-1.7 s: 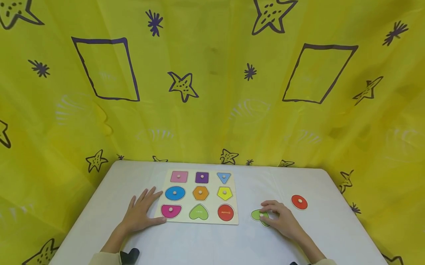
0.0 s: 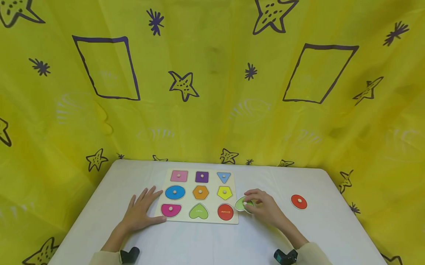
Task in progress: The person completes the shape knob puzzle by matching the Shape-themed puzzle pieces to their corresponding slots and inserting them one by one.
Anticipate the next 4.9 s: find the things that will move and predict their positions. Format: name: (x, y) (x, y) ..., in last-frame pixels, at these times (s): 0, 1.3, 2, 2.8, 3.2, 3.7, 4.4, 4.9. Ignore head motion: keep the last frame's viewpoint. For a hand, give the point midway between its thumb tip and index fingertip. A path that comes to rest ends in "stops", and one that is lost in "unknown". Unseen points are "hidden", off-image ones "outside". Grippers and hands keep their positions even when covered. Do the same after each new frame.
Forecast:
green heart puzzle piece: (244, 205) (207, 206) (200, 211) stops
right hand: (246, 206) (208, 206) (202, 211) (201, 212) (203, 211) (225, 198) (273, 190) (297, 196)

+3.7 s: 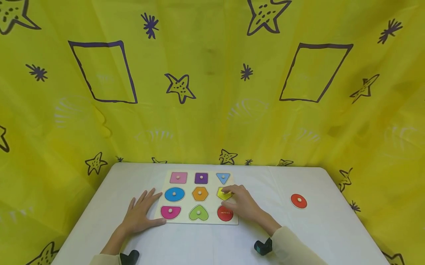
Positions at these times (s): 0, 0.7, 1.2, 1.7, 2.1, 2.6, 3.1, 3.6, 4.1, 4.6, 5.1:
red circle puzzle piece: (299, 201) (299, 201) (299, 201) (299, 201) (299, 200) (299, 201) (298, 200) (286, 194) (269, 190) (253, 192) (237, 202)
right hand: (225, 198) (273, 190) (296, 196) (302, 201) (303, 202) (303, 202) (302, 201) (289, 195) (272, 191) (256, 193) (240, 202)

